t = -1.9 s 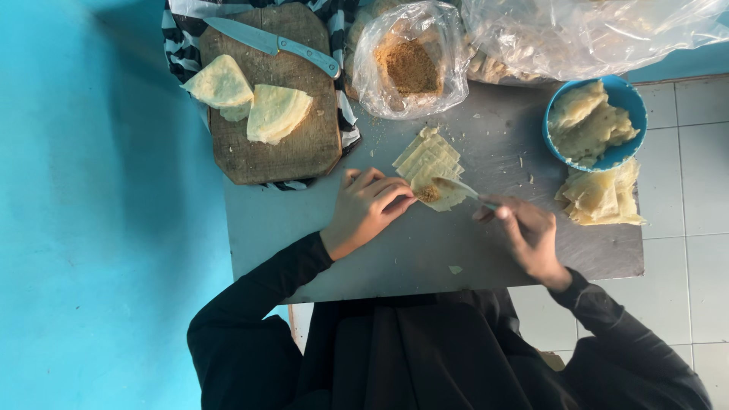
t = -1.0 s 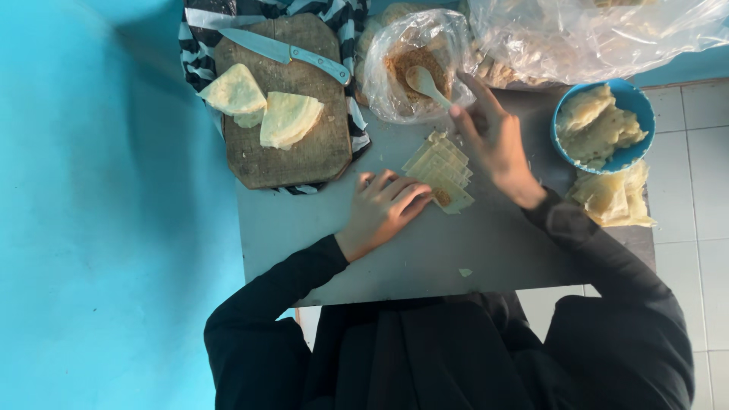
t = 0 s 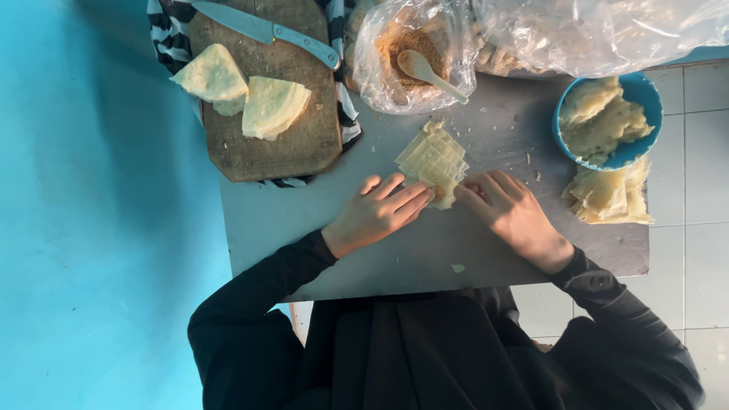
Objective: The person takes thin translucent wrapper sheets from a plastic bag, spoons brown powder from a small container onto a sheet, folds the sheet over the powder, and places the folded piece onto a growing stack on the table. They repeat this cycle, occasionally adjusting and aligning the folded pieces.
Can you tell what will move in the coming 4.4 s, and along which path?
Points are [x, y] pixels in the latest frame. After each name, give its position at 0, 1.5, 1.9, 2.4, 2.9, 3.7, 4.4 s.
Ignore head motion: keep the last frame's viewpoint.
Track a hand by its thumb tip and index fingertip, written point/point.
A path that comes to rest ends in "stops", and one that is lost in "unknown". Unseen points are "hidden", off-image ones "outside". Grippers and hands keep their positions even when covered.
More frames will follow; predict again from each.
left hand: [418, 203]/[426, 190] [427, 207]/[421, 196] [429, 197]/[420, 191] [427, 202]/[420, 193] [427, 189]/[413, 183] [414, 198]/[423, 189] [418, 200]/[419, 189]
right hand: [469, 209]/[459, 189] [448, 200]/[448, 189] [449, 195]/[447, 185] [449, 197]/[449, 186] [446, 186]/[443, 172] [439, 195]/[440, 181] [445, 200]/[442, 183]

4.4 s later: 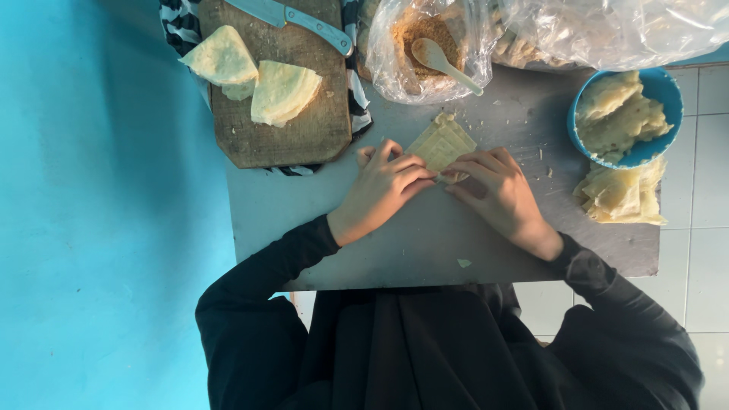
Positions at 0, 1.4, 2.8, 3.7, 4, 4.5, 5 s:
left hand: [425, 188]/[428, 177] [431, 185]/[430, 178] [428, 185]/[429, 174] [429, 181]/[434, 171] [431, 182]/[434, 173] [430, 181]/[433, 171] [434, 175]/[432, 162]
right hand: [454, 190]/[451, 171] [453, 184]/[451, 170] [449, 187]/[448, 173] [457, 187]/[447, 171] [467, 192]/[446, 173] [471, 193]/[461, 174] [458, 173]/[450, 163]

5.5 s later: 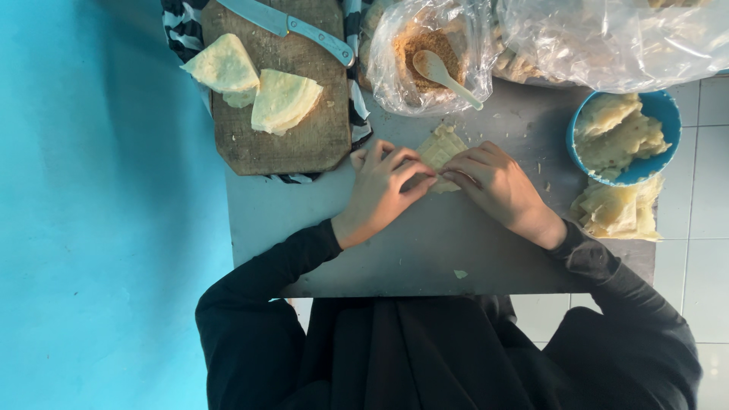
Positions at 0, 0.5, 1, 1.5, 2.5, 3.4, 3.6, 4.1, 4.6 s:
thin translucent wrapper sheet: [440, 169] [441, 170] [440, 166] [439, 163] [446, 141] hidden hidden hidden hidden
left hand: [434, 185]/[430, 173] [432, 183]/[432, 174] [432, 180]/[430, 166] [429, 174]/[428, 164] [415, 188]/[424, 178] [409, 181]/[436, 163] [409, 180]/[434, 164] [421, 177]/[428, 165] [412, 193]/[428, 182]
right hand: [450, 179]/[447, 169] [459, 198]/[446, 173] [447, 177]/[446, 163] [451, 178]/[444, 162] [449, 154]/[448, 133] outside outside [481, 191]/[473, 167] [485, 206]/[479, 181]

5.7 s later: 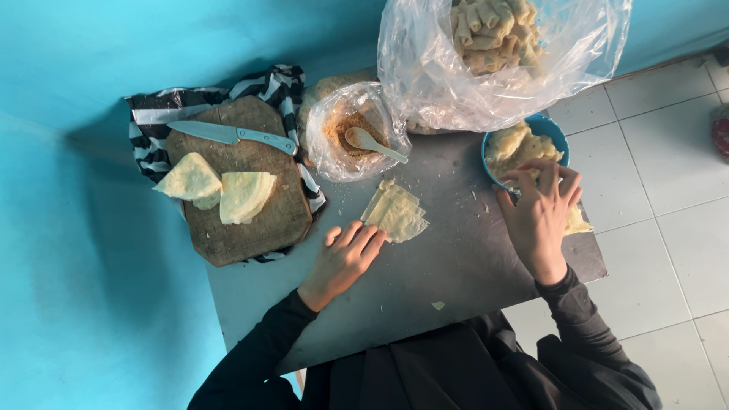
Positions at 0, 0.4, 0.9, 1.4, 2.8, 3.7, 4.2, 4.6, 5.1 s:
small white plastic spoon: [372, 145] [372, 145] [372, 145] [372, 145] [371, 136] [405, 184] [420, 218] [416, 228] [421, 217]
left hand: [371, 244]/[380, 232] [369, 244]/[378, 233] [366, 243]/[375, 234] [365, 245]/[377, 233] [366, 245]/[378, 233] [369, 247]/[375, 237] [382, 239]/[376, 239] [385, 242]/[379, 240] [385, 245]/[384, 240]
right hand: [500, 195]/[505, 180] [455, 216]/[435, 196] [430, 211]/[391, 203] [442, 198]/[407, 190] [385, 147]/[378, 136] [439, 190]/[429, 186] [462, 233]/[448, 223] [458, 258]/[445, 243] [458, 229]/[448, 221]

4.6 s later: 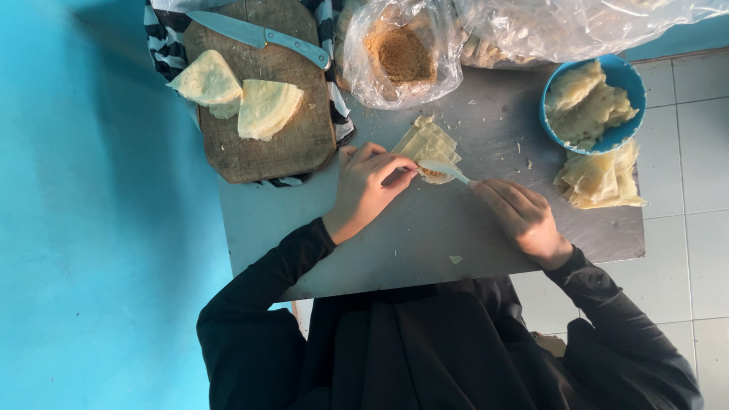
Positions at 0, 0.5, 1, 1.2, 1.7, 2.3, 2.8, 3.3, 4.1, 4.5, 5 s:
small white plastic spoon: [445, 170] [452, 159] [459, 143] [448, 94] [421, 62] stops
thin translucent wrapper sheet: [434, 163] [434, 163] [431, 162] [430, 160] [427, 158] [431, 156] [430, 152] [429, 148] [434, 149] [435, 152] [429, 142]
left hand: [415, 173]/[410, 169] [414, 176]/[415, 169] [409, 180]/[411, 173] [407, 182]/[410, 176] [406, 178]/[410, 172] [411, 175]/[415, 167] [410, 174]/[413, 164] [407, 175]/[413, 160] [413, 168]/[420, 148] [416, 164]/[425, 148] [408, 165]/[421, 153]
right hand: [490, 202]/[480, 182] [496, 173]/[487, 161] [503, 149]/[492, 142] [493, 108]/[486, 97] [490, 135]/[500, 105] [560, 158]/[571, 145] [501, 157]/[499, 139] [468, 150]/[430, 127] [471, 165]/[463, 148] [476, 173]/[457, 152] [450, 170]/[437, 141]

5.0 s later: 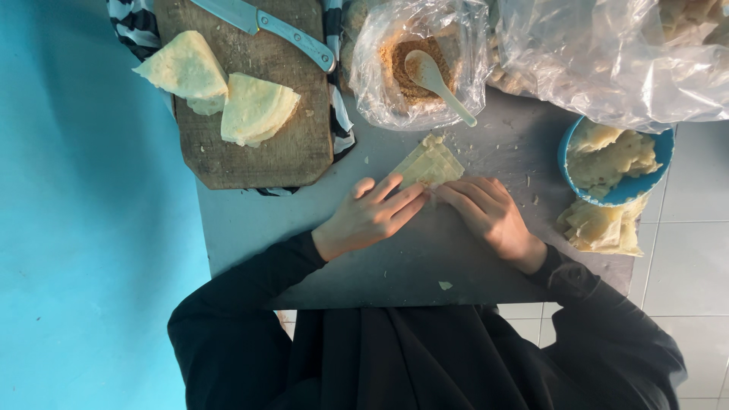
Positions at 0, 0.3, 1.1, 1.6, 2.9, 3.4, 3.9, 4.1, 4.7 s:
thin translucent wrapper sheet: [431, 180] [431, 181] [432, 184] [433, 182] [432, 184] [432, 181] [433, 176] [433, 168] [438, 157]
left hand: [405, 202]/[421, 192] [402, 203]/[418, 193] [404, 210]/[422, 193] [423, 203]/[418, 197] [427, 199]/[413, 191] [421, 197]/[420, 187] [422, 187]/[420, 174] [422, 181]/[418, 167] [377, 216]/[394, 197]
right hand: [449, 214]/[440, 187] [455, 219]/[441, 195] [459, 222]/[439, 204] [447, 198]/[451, 185] [441, 196]/[455, 188] [446, 204]/[439, 185] [443, 187]/[443, 174] [444, 182]/[442, 169] [442, 184]/[439, 168]

